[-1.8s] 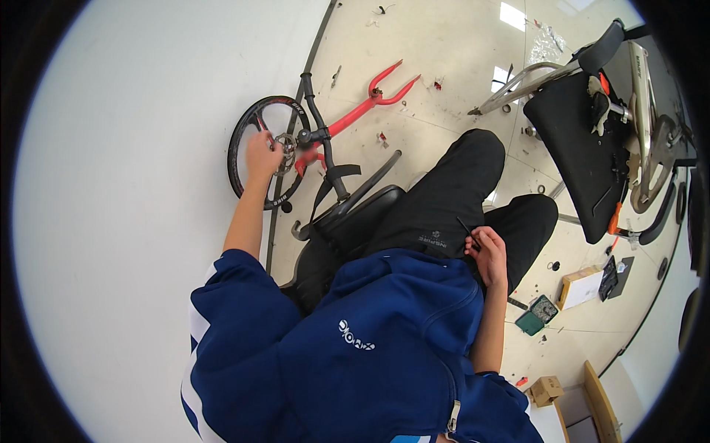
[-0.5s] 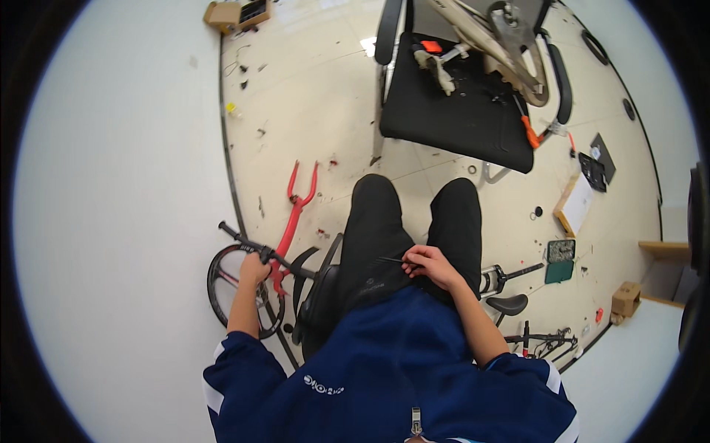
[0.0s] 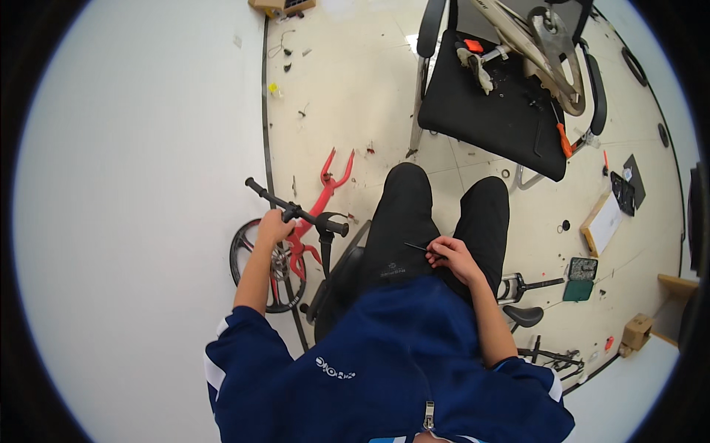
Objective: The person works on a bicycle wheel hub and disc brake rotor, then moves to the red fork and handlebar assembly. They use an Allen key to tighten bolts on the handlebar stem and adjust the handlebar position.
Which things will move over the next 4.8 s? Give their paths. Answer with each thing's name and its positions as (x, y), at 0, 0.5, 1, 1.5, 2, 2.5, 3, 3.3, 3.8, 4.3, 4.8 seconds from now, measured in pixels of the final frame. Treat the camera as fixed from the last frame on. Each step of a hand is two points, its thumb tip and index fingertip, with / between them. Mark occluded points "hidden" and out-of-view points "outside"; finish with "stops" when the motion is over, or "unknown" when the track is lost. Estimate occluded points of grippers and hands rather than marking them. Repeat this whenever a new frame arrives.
red bicycle frame with fork and black handlebar: (314, 212) (301, 213) (292, 170) (297, 123) (296, 147) (354, 98) (440, 58) (465, 50) (488, 90) (474, 99) (463, 97)
black Allen key: (417, 246) (414, 247) (412, 249) (412, 246) (413, 246) (413, 245) (423, 248) (428, 246) (438, 246) (435, 246) (430, 250)
left hand: (292, 223)/(281, 222) (276, 195)/(265, 192) (250, 137)/(244, 133) (197, 41)/(189, 35) (81, 56)/(84, 43) unknown
right hand: (434, 244)/(429, 249) (430, 243)/(424, 249) (425, 246)/(420, 251) (424, 244)/(419, 248) (425, 243)/(420, 248) (427, 244)/(421, 248) (438, 248)/(430, 251) (445, 245)/(436, 249) (453, 249)/(444, 252) (451, 248)/(443, 253) (442, 257)/(436, 257)

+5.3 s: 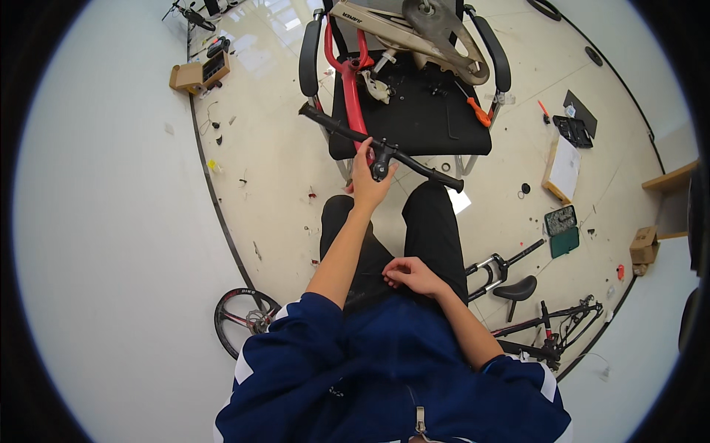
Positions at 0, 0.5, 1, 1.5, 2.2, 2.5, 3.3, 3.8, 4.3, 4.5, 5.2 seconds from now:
red bicycle frame with fork and black handlebar: (356, 119) (366, 134) (367, 136) (374, 147) (362, 125) (360, 123) (364, 131) stops
black Allen key: (376, 274) (408, 230) (413, 171) (408, 168) (430, 164) (445, 154) (444, 146) (434, 178) (431, 174) (430, 178) (447, 177)
left hand: (395, 167)/(370, 140) (394, 185)/(378, 163) (393, 185)/(386, 171) (369, 128)/(366, 106) (358, 156)/(356, 143) (357, 143)/(353, 118) (387, 207)/(381, 193) (422, 195)/(419, 189) (427, 185)/(423, 170) (430, 181)/(428, 165) (436, 177)/(436, 176)
right hand: (388, 273)/(385, 275) (419, 235)/(415, 234) (422, 172)/(422, 171) (415, 172)/(416, 170) (440, 167)/(436, 166) (451, 149)/(449, 148) (447, 144)/(448, 146) (446, 181)/(444, 182) (444, 173)/(440, 177) (442, 177)/(437, 181) (459, 182)/(454, 180)

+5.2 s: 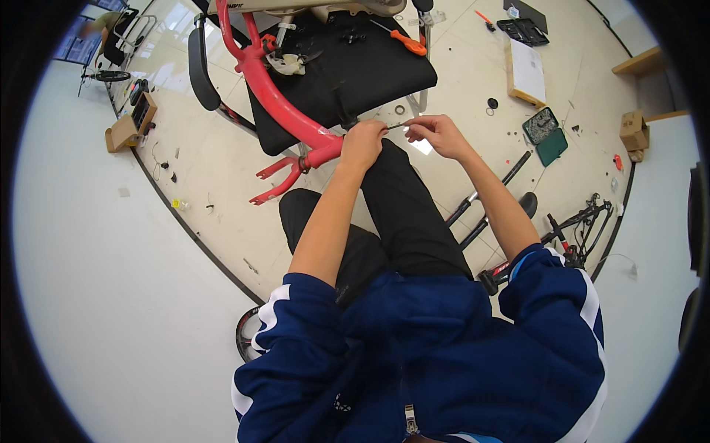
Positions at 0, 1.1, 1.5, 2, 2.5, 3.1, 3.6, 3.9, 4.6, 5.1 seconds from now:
black Allen key: (396, 126) (393, 127) (391, 131) (393, 135) (395, 130) (394, 132) (390, 131) (388, 128) (390, 123) (382, 170)
left hand: (385, 131)/(385, 129) (380, 133)/(381, 130) (380, 136)/(381, 132) (377, 138)/(378, 133) (378, 138)/(378, 132) (377, 138)/(377, 133) (376, 137)/(375, 133) (375, 137)/(377, 131) (368, 145)/(364, 136) (379, 170)/(379, 176)
right hand: (412, 126)/(406, 126) (402, 111)/(400, 116) (404, 124)/(402, 126) (408, 131)/(407, 132) (410, 117)/(409, 126) (406, 112)/(408, 132) (400, 123)/(403, 130) (399, 118)/(399, 123) (412, 109)/(409, 111) (369, 145)/(370, 145)

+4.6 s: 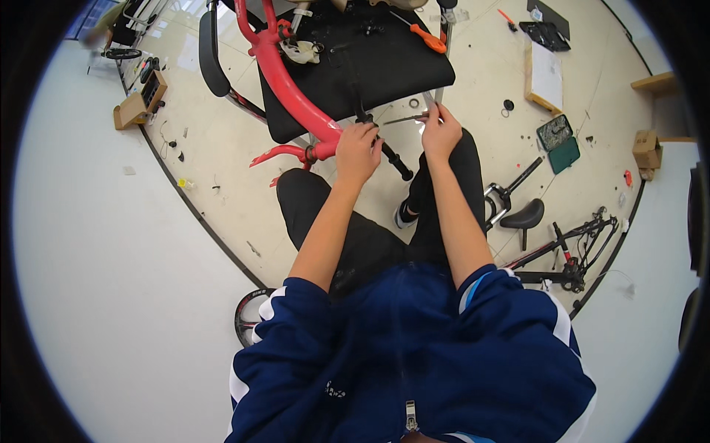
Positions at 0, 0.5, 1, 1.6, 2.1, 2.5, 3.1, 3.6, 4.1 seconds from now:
black Allen key: (404, 120) (392, 166) (392, 160) (386, 162) (385, 144) (382, 144) (385, 146) (388, 153) (383, 152)
left hand: (380, 140)/(376, 130) (389, 166)/(389, 172) (400, 172)/(407, 177) (388, 177)/(397, 177) (383, 178)/(392, 181) (374, 182)/(378, 183) (369, 150)/(367, 123) (363, 147)/(372, 117) (362, 144)/(373, 115)
right hand: (427, 107)/(425, 109) (381, 139)/(382, 140) (387, 136)/(385, 136) (386, 139)/(384, 144) (377, 144)/(376, 157) (377, 145)/(380, 153) (380, 149)/(385, 154) (381, 167)/(385, 170) (376, 167)/(373, 165)

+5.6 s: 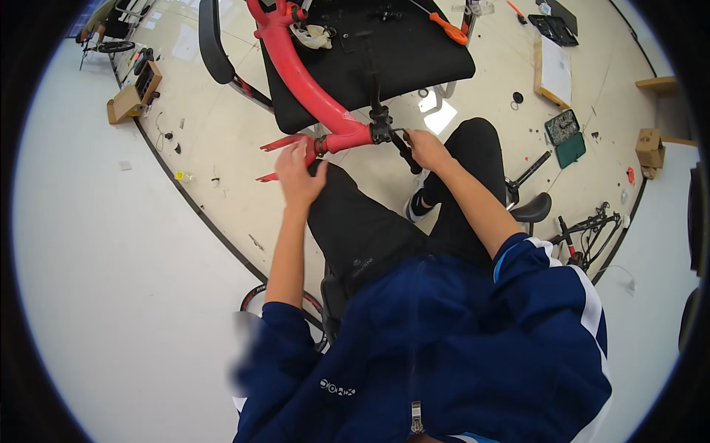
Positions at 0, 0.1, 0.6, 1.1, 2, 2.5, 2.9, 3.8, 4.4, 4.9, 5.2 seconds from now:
red bicycle frame with fork and black handlebar: (314, 97) (313, 97) (313, 95) (313, 98) (305, 96) (302, 93) (305, 93) (299, 88) stops
black Allen key: (403, 132) (402, 131) (408, 124) (409, 109) (409, 105) (406, 129) (410, 125) (426, 110) stops
left hand: (330, 160)/(314, 139) (313, 169)/(296, 167) (316, 171)/(299, 175) (320, 174)/(305, 174) (323, 160)/(308, 148) (394, 130)/(401, 121) (407, 128)/(410, 124) (401, 126)/(403, 118) (400, 127)/(400, 119) (400, 130)/(397, 121) (403, 124)/(402, 122)
right hand: (410, 144)/(409, 139) (410, 141)/(408, 138) (412, 131)/(408, 130) (411, 105)/(403, 99) (416, 116)/(412, 116) (421, 130)/(420, 127) (417, 126)/(416, 126) (419, 108)/(417, 103) (417, 112)/(414, 107) (418, 115)/(416, 116) (417, 113)/(411, 106)

